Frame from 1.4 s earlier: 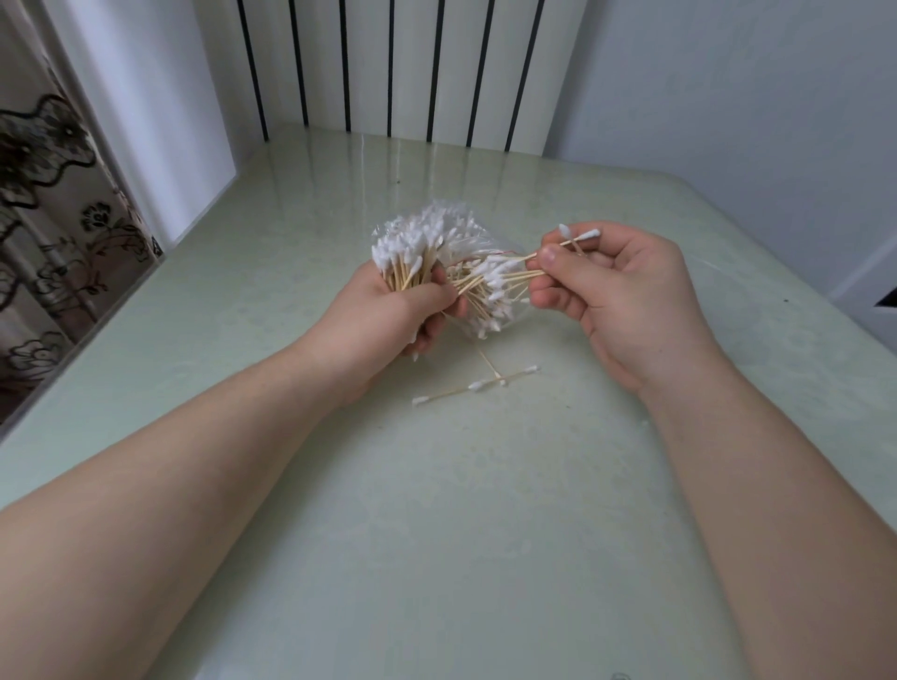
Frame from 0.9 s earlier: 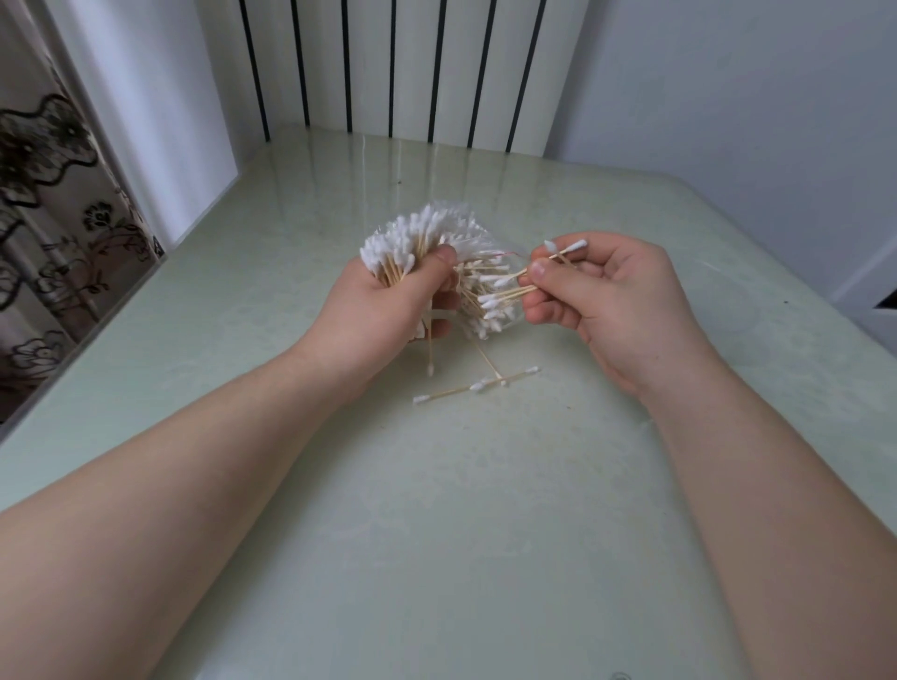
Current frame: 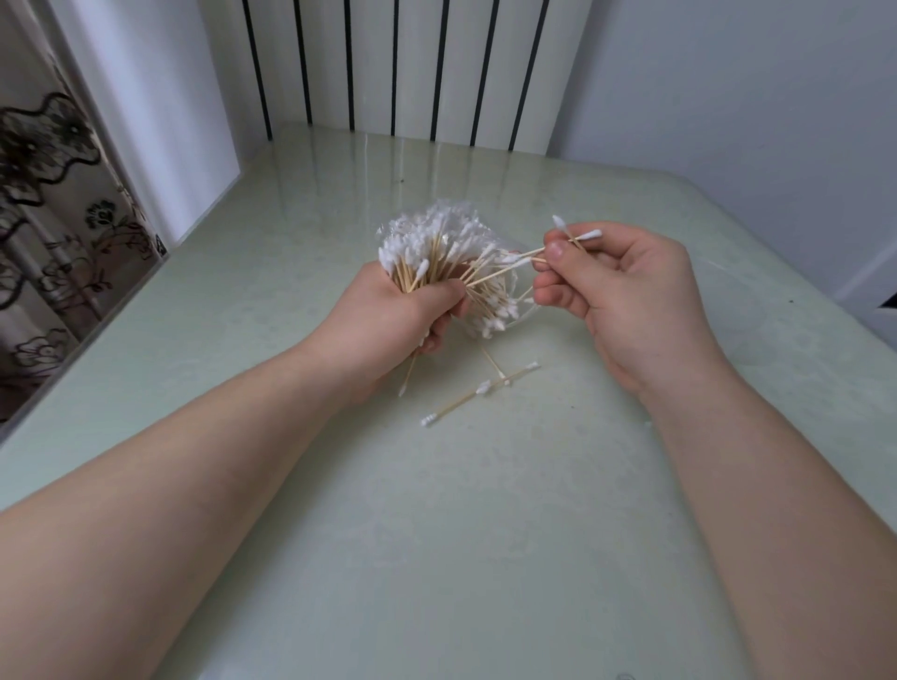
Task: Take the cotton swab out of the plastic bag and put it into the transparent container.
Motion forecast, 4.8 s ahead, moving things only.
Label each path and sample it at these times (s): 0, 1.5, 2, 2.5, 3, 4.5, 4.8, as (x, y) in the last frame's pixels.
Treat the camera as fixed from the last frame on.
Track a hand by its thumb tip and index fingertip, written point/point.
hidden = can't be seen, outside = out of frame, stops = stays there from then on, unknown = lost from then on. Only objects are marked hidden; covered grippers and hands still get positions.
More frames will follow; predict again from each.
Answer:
large bundle of cotton swabs: (413, 276) (448, 297) (433, 288) (431, 286) (446, 292) (417, 277) (409, 266)
small bunch of cotton swabs: (548, 252) (515, 283) (546, 267) (513, 284) (503, 262) hidden hidden
left hand: (452, 294)/(457, 304) (495, 304)/(505, 305) (467, 302)/(473, 304) (486, 292)/(496, 292) (494, 307)/(499, 307) (482, 267)/(469, 289) (450, 246)/(459, 276)
right hand: (551, 246)/(547, 240) (507, 286)/(505, 281) (535, 247)/(505, 244) (497, 261)/(473, 247) (500, 275)/(510, 209) (469, 306)/(482, 334) (510, 367)/(478, 358)

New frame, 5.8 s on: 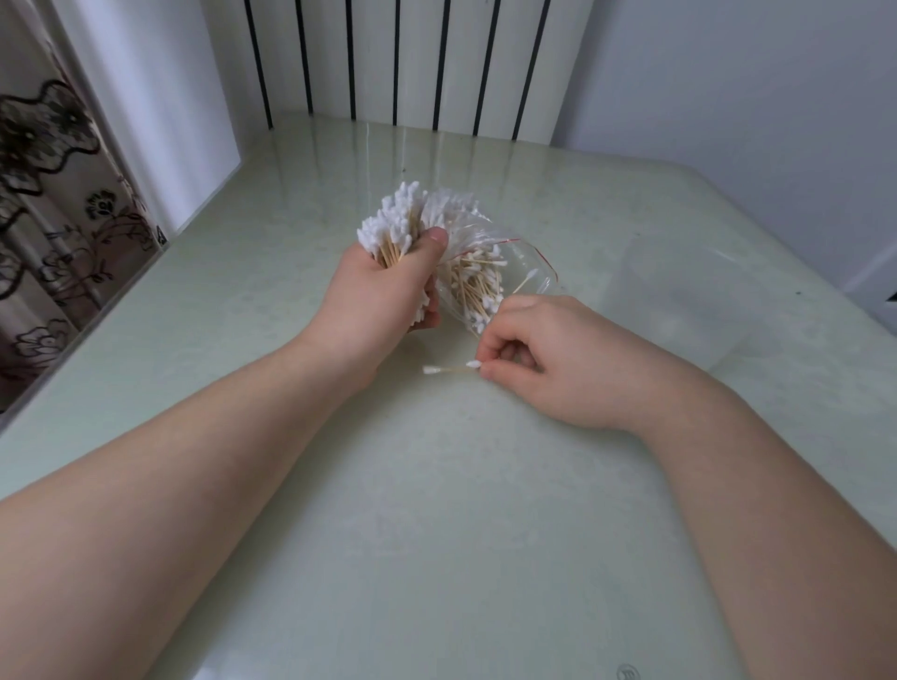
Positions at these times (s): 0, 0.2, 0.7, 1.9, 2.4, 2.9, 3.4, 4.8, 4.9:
large bundle of cotton swabs: (397, 250) (395, 245) (406, 253) (428, 269) (416, 258) (423, 265) (430, 271) (361, 239) (350, 234)
wooden cotton swab: (457, 369) (501, 273) (498, 299) hidden hidden hidden hidden hidden hidden
small bunch of cotton swabs: hidden hidden hidden hidden hidden (498, 300) (516, 272) (492, 271) (507, 273)
left hand: (436, 231)/(432, 256) (445, 214)/(438, 247) (452, 231)/(464, 255) (491, 253)/(490, 271) (454, 237)/(452, 266) (463, 245)/(476, 264) (470, 254)/(488, 252) (418, 235)/(401, 226) (401, 237)/(388, 219)
right hand: (481, 365)/(482, 369) (499, 286)/(504, 290) (501, 275)/(501, 254) (496, 288)/(509, 302) (487, 294)/(484, 266) (495, 299)/(486, 292) (520, 267)/(508, 250) (520, 272)/(516, 258) (534, 271)/(529, 254)

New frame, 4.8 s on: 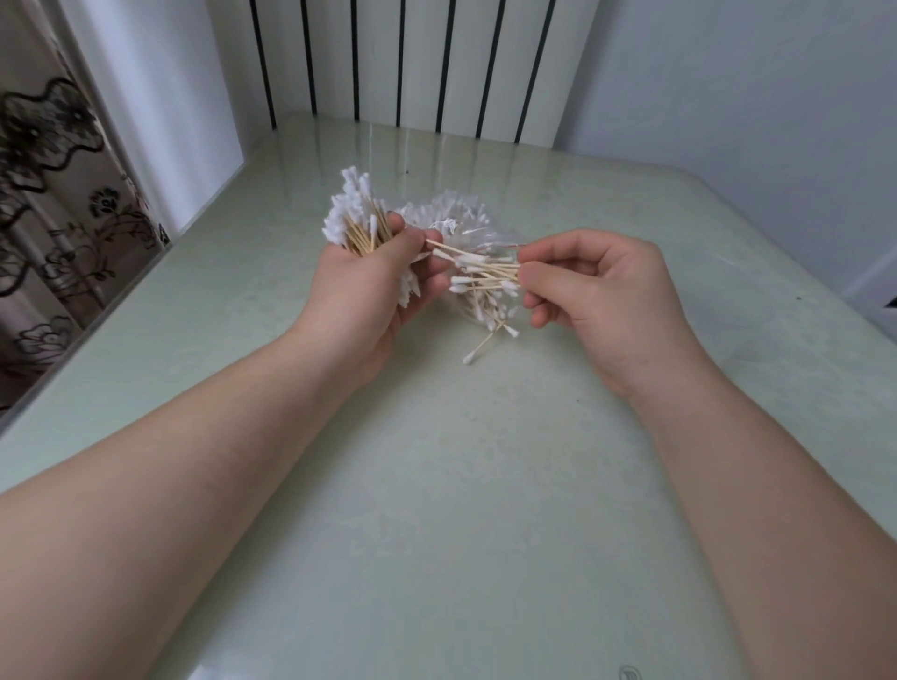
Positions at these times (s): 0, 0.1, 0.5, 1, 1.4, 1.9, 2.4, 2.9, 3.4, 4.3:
large bundle of cotton swabs: (366, 240) (355, 235) (402, 243) (405, 249) (407, 245) (450, 289) (452, 291) (452, 286) (458, 295) (457, 292)
small bunch of cotton swabs: (496, 273) (511, 276) (512, 263) (497, 281) (518, 288) (517, 267) (548, 234) hidden hidden hidden
left hand: (423, 237)/(406, 227) (406, 238)/(393, 220) (446, 234)/(456, 249) (460, 254)/(465, 266) (455, 234)/(458, 262) (493, 301)/(512, 295) (498, 299)/(473, 323) (501, 294)/(506, 303) (508, 309)/(508, 322) (513, 305)/(524, 302)
right hand: (524, 274)/(521, 261) (538, 273)/(533, 257) (526, 267)/(525, 250) (513, 285)/(511, 264) (533, 289)/(518, 270) (530, 249)/(526, 235) (572, 218)/(561, 211) (501, 267)/(498, 243) (504, 269)/(489, 299) (440, 375)/(462, 216)

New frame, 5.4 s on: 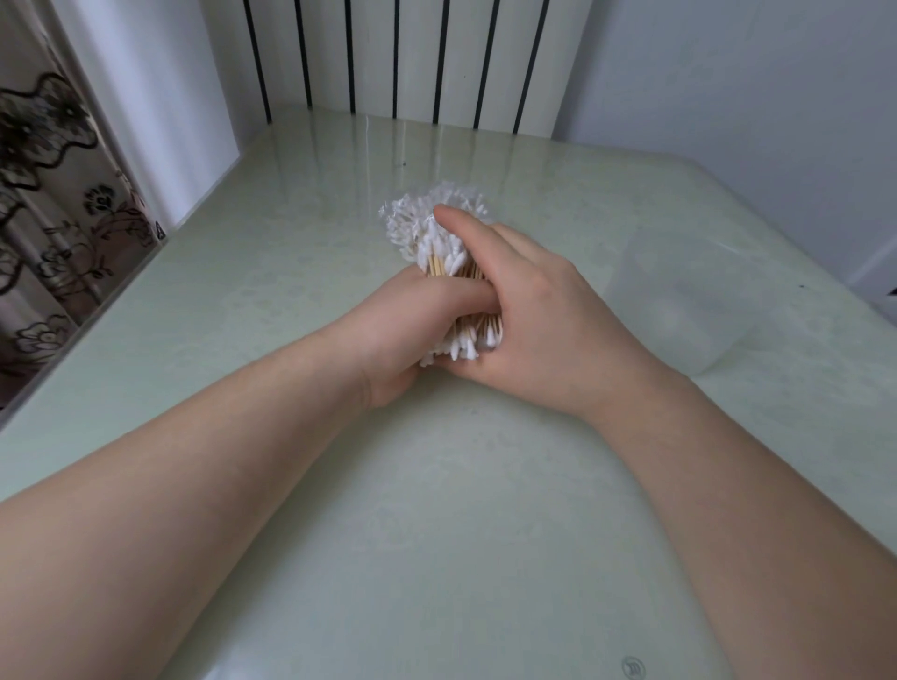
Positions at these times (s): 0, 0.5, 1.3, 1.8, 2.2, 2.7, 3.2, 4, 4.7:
large bundle of cotton swabs: (455, 283) (459, 284) (410, 251) (414, 252) (420, 258) (423, 262) (449, 286) (421, 259) (416, 248)
small bunch of cotton swabs: hidden hidden hidden hidden (503, 300) (521, 293) (525, 270) (533, 275) (504, 308)
left hand: (499, 310)/(517, 294) (506, 313)/(523, 293) (471, 244)/(465, 244) (466, 252)/(455, 266) (468, 264)/(465, 258) (473, 269)/(466, 267) (488, 307)/(485, 294) (471, 260)/(466, 270) (467, 223)/(455, 259)
right hand: (436, 354)/(442, 207) (441, 381)/(443, 218) (476, 318)/(475, 244) (471, 309)/(452, 282) (488, 294)/(483, 286) (508, 296)/(514, 282) (512, 267)/(519, 243) (530, 266)/(535, 247) (491, 300)/(495, 281)

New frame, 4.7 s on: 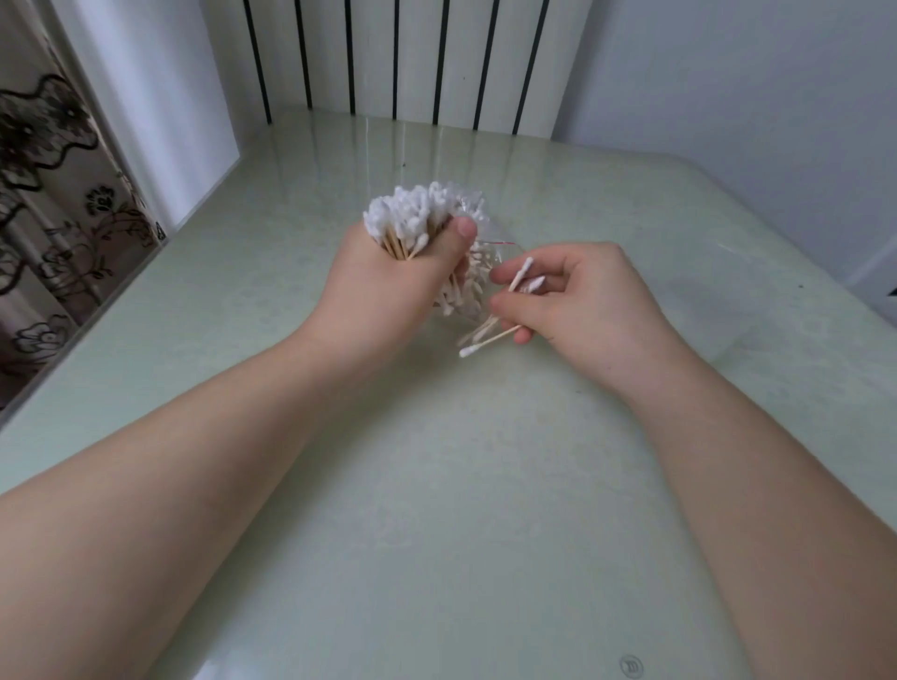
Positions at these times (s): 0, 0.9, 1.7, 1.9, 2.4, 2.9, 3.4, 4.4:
large bundle of cotton swabs: (415, 248) (431, 266) (442, 279) (438, 270) (448, 280) (397, 243) (413, 249) (414, 255)
small bunch of cotton swabs: (503, 308) (520, 269) hidden hidden hidden hidden hidden hidden
left hand: (466, 223)/(454, 259) (482, 259)/(474, 272) (495, 289)/(496, 290) (496, 279)/(497, 292) (510, 294)/(512, 292) (453, 231)/(442, 242) (466, 246)/(458, 253) (461, 257)/(462, 246)
right hand: (491, 300)/(494, 281) (513, 267)/(518, 237) (475, 305)/(473, 232) (443, 387)/(462, 220) (444, 353)/(464, 224) (478, 292)/(473, 263) (451, 290)/(461, 270) (538, 242)/(527, 259)

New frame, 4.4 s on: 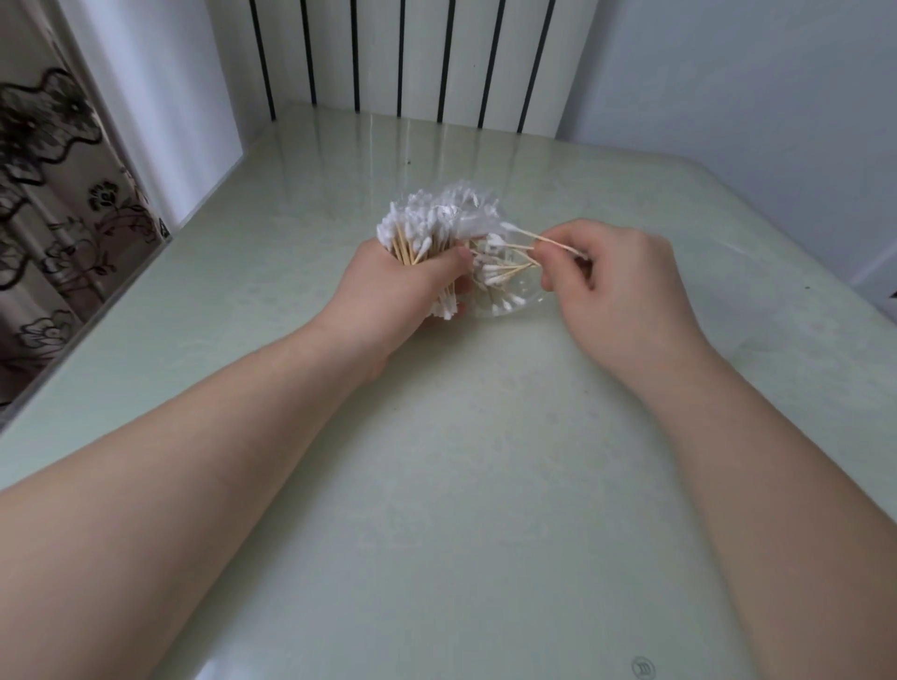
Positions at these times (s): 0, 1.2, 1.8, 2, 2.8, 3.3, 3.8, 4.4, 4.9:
large bundle of cotton swabs: (422, 254) (405, 243) (381, 230) (404, 241) (445, 271) (457, 279) (457, 280) (405, 238) (409, 238)
small bunch of cotton swabs: (533, 251) (473, 257) (481, 268) (489, 255) (524, 289) (524, 287) (521, 288) hidden hidden
left hand: (470, 256)/(470, 244) (460, 226)/(466, 236) (429, 207)/(427, 211) (473, 213)/(457, 233) (494, 286)/(493, 273) (501, 289)/(509, 289) (503, 288)/(516, 268) (465, 231)/(461, 242) (485, 227)/(463, 236)
right hand: (547, 241)/(535, 258) (495, 275)/(479, 284) (495, 285)/(487, 308) (497, 268)/(491, 294) (518, 261)/(505, 238) (511, 250)/(508, 231) (524, 248)/(505, 192) (462, 342)/(453, 337) (519, 241)/(512, 257)

